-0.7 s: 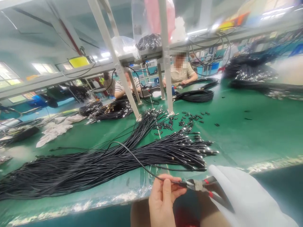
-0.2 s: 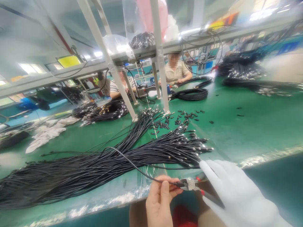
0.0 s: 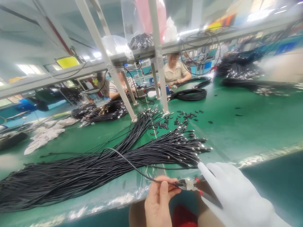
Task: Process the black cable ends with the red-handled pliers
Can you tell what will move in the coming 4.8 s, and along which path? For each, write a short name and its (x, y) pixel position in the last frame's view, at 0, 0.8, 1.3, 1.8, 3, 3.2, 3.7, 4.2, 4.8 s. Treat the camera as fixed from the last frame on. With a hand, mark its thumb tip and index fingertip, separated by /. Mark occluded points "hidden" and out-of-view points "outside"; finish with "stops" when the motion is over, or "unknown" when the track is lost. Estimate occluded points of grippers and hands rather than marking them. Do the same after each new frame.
red-handled pliers: (194, 186) (195, 189) (195, 189) (190, 187) (191, 190) (191, 190) (191, 194) (191, 197) (190, 197)
black cable: (129, 162) (130, 162) (128, 164) (112, 178) (145, 162) (145, 163) (148, 163) stops
left hand: (166, 180)/(169, 181) (177, 186)/(174, 184) (177, 186)/(174, 184) (171, 183)/(169, 182) (170, 193)/(171, 184) (170, 194)/(172, 185) (175, 199)/(178, 192) (177, 201)/(178, 196) (175, 202)/(176, 198)
right hand: (204, 187)/(201, 165) (205, 186)/(205, 183) (205, 187)/(205, 183) (202, 186)/(203, 186) (205, 180)/(195, 161) (204, 180)/(195, 162) (201, 185)/(192, 165) (199, 188)/(191, 167) (199, 185)/(194, 174)

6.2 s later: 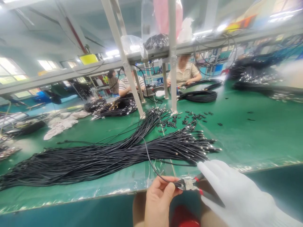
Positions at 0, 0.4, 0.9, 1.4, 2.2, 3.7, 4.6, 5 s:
black cable: (148, 156) (146, 156) (146, 157) (144, 157) (148, 157) (137, 165) (138, 164) (153, 160)
left hand: (176, 181)/(175, 180) (172, 179)/(171, 179) (171, 179)/(171, 179) (170, 178)/(169, 179) (174, 180)/(173, 176) (167, 182)/(172, 174) (171, 181)/(173, 175) (168, 176)/(170, 180)
right hand: (207, 185)/(201, 166) (203, 184)/(201, 166) (201, 185)/(205, 180) (199, 183)/(203, 181) (203, 183)/(206, 185) (204, 185)/(204, 184) (203, 179)/(206, 186) (206, 180)/(199, 169)

